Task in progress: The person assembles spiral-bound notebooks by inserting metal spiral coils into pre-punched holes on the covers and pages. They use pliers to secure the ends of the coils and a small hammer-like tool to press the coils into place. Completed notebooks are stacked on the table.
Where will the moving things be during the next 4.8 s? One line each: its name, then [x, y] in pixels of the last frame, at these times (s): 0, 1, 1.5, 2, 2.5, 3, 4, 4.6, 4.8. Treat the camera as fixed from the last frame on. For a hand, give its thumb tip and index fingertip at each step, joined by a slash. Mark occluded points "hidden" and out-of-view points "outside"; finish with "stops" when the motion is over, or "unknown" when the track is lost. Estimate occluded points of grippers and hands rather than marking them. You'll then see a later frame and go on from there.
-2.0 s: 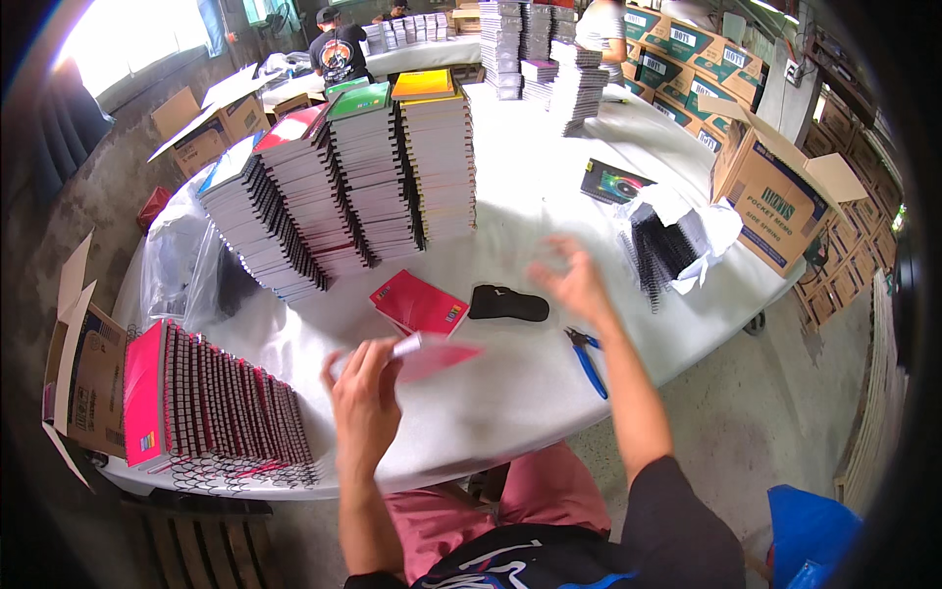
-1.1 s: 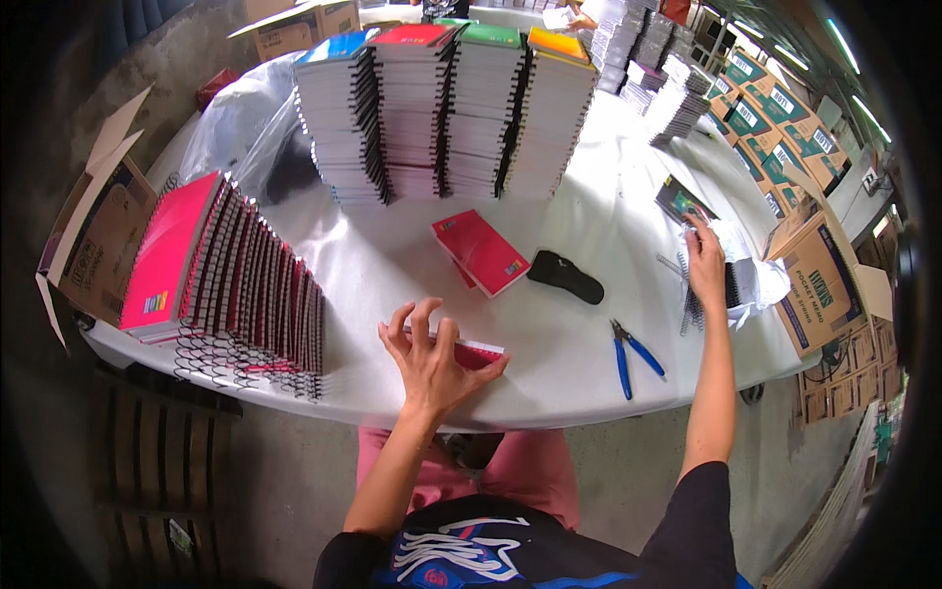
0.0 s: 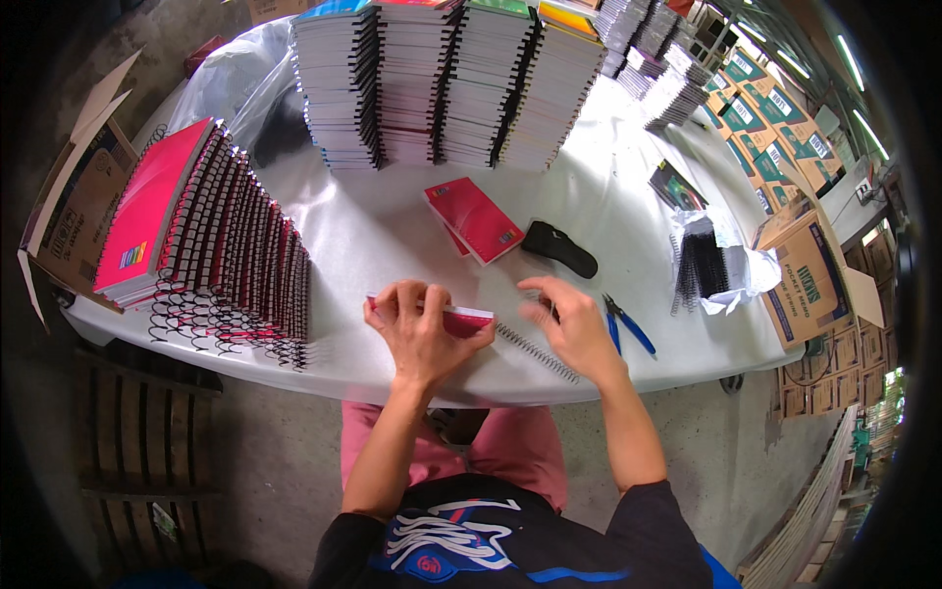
red pocket notebook: [442, 317] [460, 314] [451, 314] [455, 303] [442, 311] [463, 321] [466, 329] [480, 332] [474, 334]
black spiral coil: [536, 353] [548, 315] [558, 334] [567, 322] [561, 327] [547, 355] [556, 353] [534, 348] [517, 344]
flat black rubber tool: [559, 249] [559, 249] [559, 249] [559, 249] [559, 249] [548, 243] [528, 329] [516, 314] [495, 306]
left hand: [483, 320]/[444, 304] [500, 325]/[460, 304] [482, 316]/[425, 288] [480, 311]/[434, 277] [473, 312]/[434, 291] [489, 332]/[450, 298] [497, 344]/[462, 320] [504, 349]/[456, 294] [501, 352]/[446, 293]
right hand: [525, 304]/[527, 290] [520, 322]/[516, 291] [482, 314]/[488, 310] [483, 306]/[495, 297] [472, 305]/[487, 312] [558, 270]/[560, 243] [540, 329]/[523, 311] [530, 330]/[514, 307] [513, 327]/[496, 308]

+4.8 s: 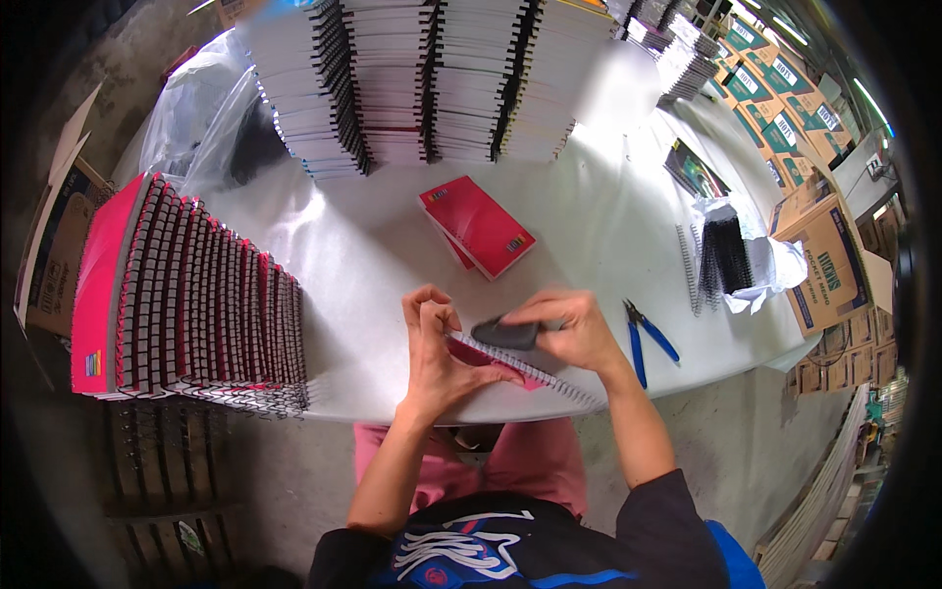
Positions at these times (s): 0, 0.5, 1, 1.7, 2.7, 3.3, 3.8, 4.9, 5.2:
red pocket notebook: [486, 359] [504, 361] [519, 374] [499, 308] [535, 376] [525, 342] [526, 382] [102, 295] [99, 284]
black spiral coil: [533, 371] [534, 361] [541, 375] [519, 293] [595, 343] [537, 318] [533, 343] [120, 303] [124, 282]
flat black rubber tool: [508, 333] [509, 332] [491, 355] [619, 248] stops
blue-handled pliers: [645, 334] [645, 334] [645, 334] [644, 343] [618, 449] [593, 395] [640, 342] stops
left hand: [516, 375]/[452, 318] [526, 369]/[446, 307] [524, 374]/[456, 312] [446, 304]/[424, 274] [520, 347]/[463, 326] [475, 327]/[393, 278] [446, 428]/[389, 406] [103, 367]/[68, 323] [82, 422]/[52, 376]
right hand: [529, 351]/[509, 334] [505, 335]/[488, 318] [497, 340]/[475, 325] [609, 344]/[629, 315] [569, 440]/[591, 385] [569, 396]/[585, 342] [556, 369]/[578, 296] [129, 162]/[138, 170] [228, 88]/[241, 74]

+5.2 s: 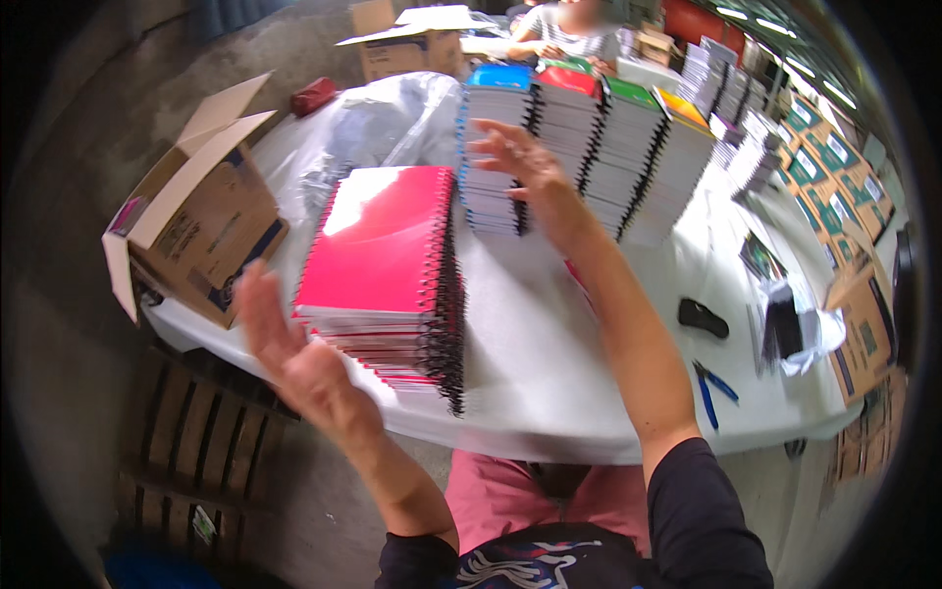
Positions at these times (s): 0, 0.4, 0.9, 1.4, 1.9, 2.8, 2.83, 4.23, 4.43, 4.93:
red pocket notebook: [577, 278] [618, 293] [610, 337] [583, 380] [586, 360] [606, 377] [607, 377] [602, 380] [599, 381] [605, 388]
black spiral coil: hidden hidden hidden [746, 315] [694, 354] [684, 370] [685, 369] [668, 383] [671, 392] [673, 412]
flat black rubber tool: [704, 317] [704, 317] [704, 317] [704, 317] [704, 317] [704, 317] [704, 317] [704, 317] [704, 317] [688, 374]
left hand: [302, 343]/[239, 292] [632, 436]/[620, 402] [585, 311]/[588, 311] [601, 371]/[605, 347] [603, 361]/[603, 344] [637, 386]/[616, 366] [636, 386]/[616, 367] [637, 391]/[613, 374] [633, 391]/[607, 375] [635, 397]/[607, 381]
right hand: [495, 138]/[477, 127] [601, 295]/[634, 276] [662, 332]/[652, 307] [748, 330]/[751, 306] [685, 358]/[683, 334] [683, 370]/[676, 356] [681, 372]/[675, 357] [654, 361]/[650, 350] [662, 356]/[655, 339] [692, 381]/[683, 359]

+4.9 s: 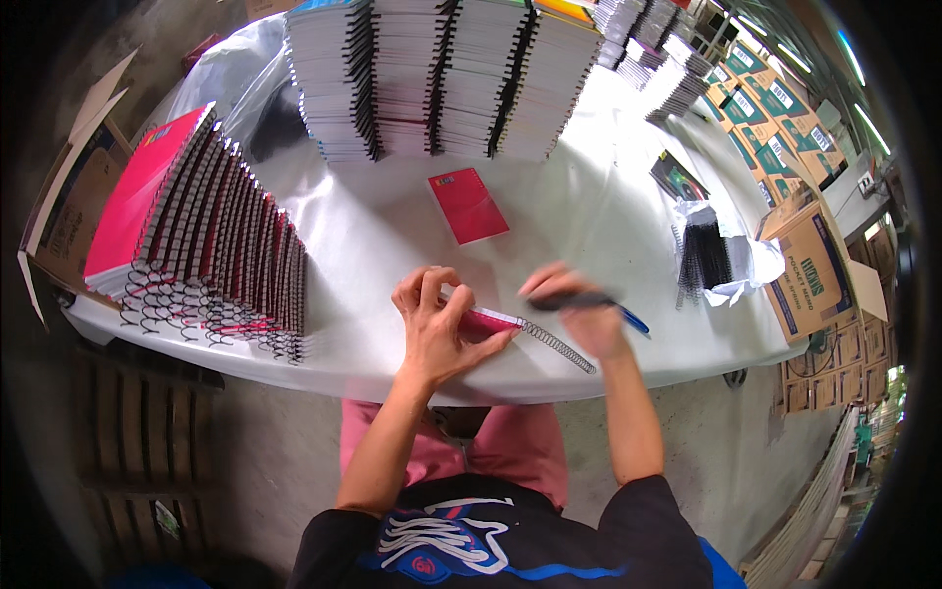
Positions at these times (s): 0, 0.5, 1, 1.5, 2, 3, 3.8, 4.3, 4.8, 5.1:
red pocket notebook: [474, 320] [471, 309] [482, 300] [483, 323] [495, 322] [483, 284] [484, 275] [455, 271] [502, 343] [254, 89]
black spiral coil: [558, 346] [565, 337] [545, 293] [545, 350] [522, 325] [487, 275] [490, 270] [461, 247] [507, 317] [179, 18]
flat black rubber tool: [568, 300] [516, 298] [565, 306] [525, 324] [482, 296] [569, 242] stops
blue-handled pliers: [630, 320] [630, 320] [630, 320] [630, 320] [630, 320] [530, 348] [499, 351] [580, 309] [628, 303] [628, 303]
left hand: [508, 329]/[468, 311] [509, 333]/[463, 304] [503, 315]/[454, 271] [505, 330]/[444, 269] [504, 332]/[442, 275] [462, 292]/[451, 274] [461, 292]/[454, 273] [409, 268]/[391, 240] [420, 405]/[382, 379] [106, 390]/[57, 337]
right hand: [576, 309]/[558, 282] [535, 316]/[521, 304] [540, 294]/[533, 279] [524, 315]/[511, 297] [515, 303]/[495, 288] [518, 369]/[529, 323] [489, 364]/[487, 321] [566, 321]/[579, 291] [552, 327]/[574, 277] [368, 3]/outside

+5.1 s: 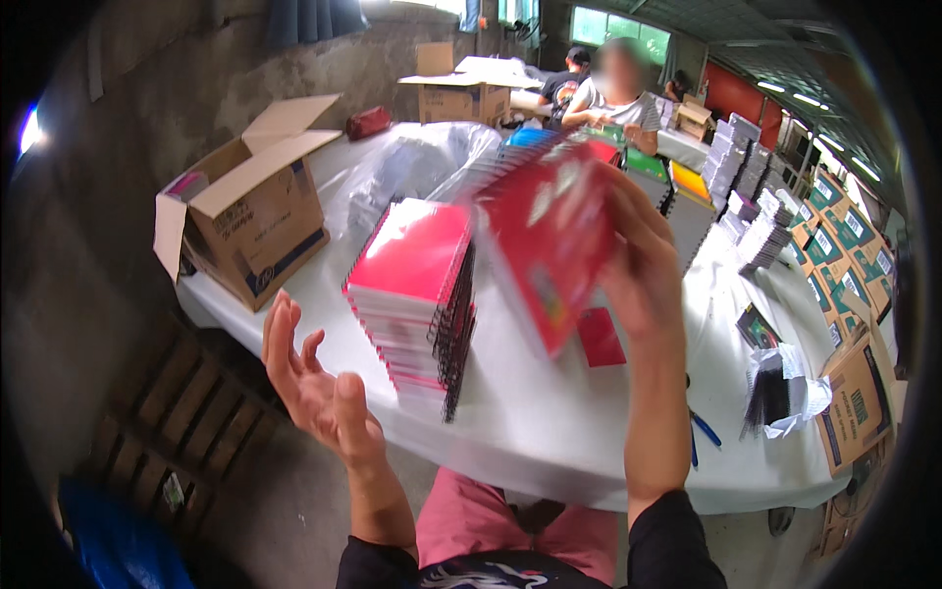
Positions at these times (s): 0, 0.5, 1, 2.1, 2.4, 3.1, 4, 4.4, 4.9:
red pocket notebook: [545, 236] [407, 246] [416, 245] stops
red pocket notebook: [599, 337] [599, 337] [599, 337] [595, 422] [589, 414] [603, 428] [605, 425] [604, 428] [615, 439]
black spiral coil: [515, 162] [368, 233] [386, 230] hidden hidden hidden hidden hidden hidden
black spiral coil: hidden hidden hidden hidden [744, 387] [687, 438] [661, 441] [659, 447] [666, 463]
flat black rubber tool: [663, 377] [663, 377] [663, 377] [663, 377] [663, 377] [663, 377] [663, 377] [663, 377] [687, 374]
left hand: [363, 378]/[280, 311] [378, 290]/[344, 228] [283, 487]/[239, 405] [599, 424]/[606, 399] [594, 407]/[605, 397] [630, 437]/[611, 416] [632, 441]/[613, 418] [632, 447]/[610, 421] [635, 449]/[609, 427]
right hand: [613, 208]/[593, 178] [455, 163]/[428, 185] [606, 307]/[620, 301] [721, 381]/[737, 373] [741, 393]/[750, 381] [680, 439]/[680, 427] [646, 451]/[644, 434] [651, 443]/[644, 432] [683, 393]/[681, 378]

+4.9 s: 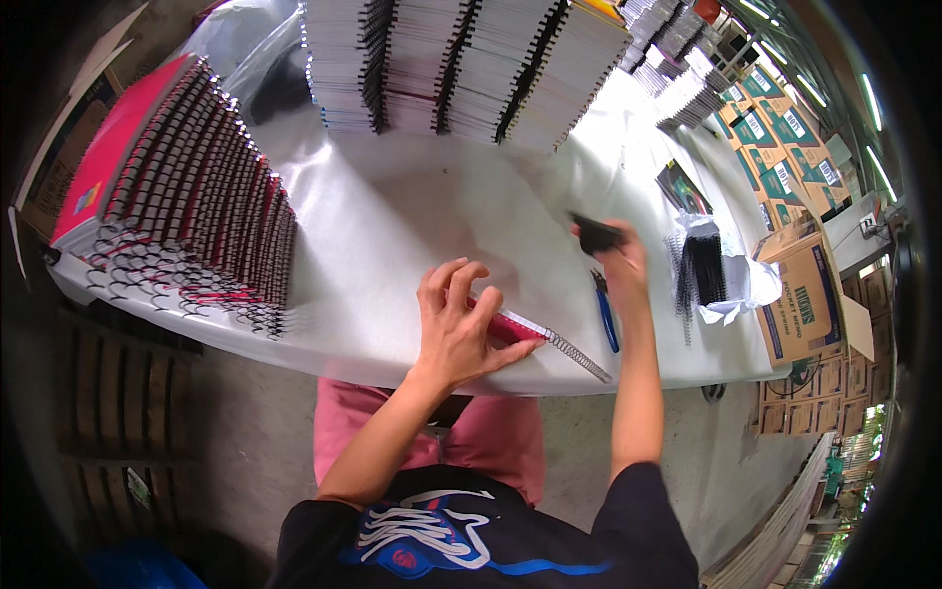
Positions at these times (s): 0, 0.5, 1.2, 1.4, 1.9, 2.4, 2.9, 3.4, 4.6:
red pocket notebook: [503, 324] [499, 325] [483, 312] [479, 309] [500, 317] [478, 296] [476, 276] [473, 283] [503, 9]
black spiral coil: [578, 356] [584, 353] [543, 341] [529, 331] [525, 305] [499, 297] [493, 281] [489, 266] outside
flat black rubber tool: [598, 234] [593, 343] [548, 332] [535, 335] [571, 225] stops
blue-handled pliers: [605, 306] [605, 306] [605, 306] [605, 306] [603, 301] [532, 363] [505, 378] [575, 325] hidden
left hand: [534, 336]/[492, 309] [528, 340]/[489, 316] [522, 337]/[456, 271] [521, 337]/[454, 270] [476, 296]/[454, 265] [465, 316]/[446, 302] [467, 326]/[449, 324] [424, 277]/[412, 261] unknown
right hand: [594, 259]/[590, 239] [563, 328]/[557, 316] [555, 317]/[550, 298] [546, 317]/[537, 302] [599, 319]/[617, 288] [511, 386]/[524, 338] [492, 391]/[495, 346] [560, 344]/[580, 308] outside

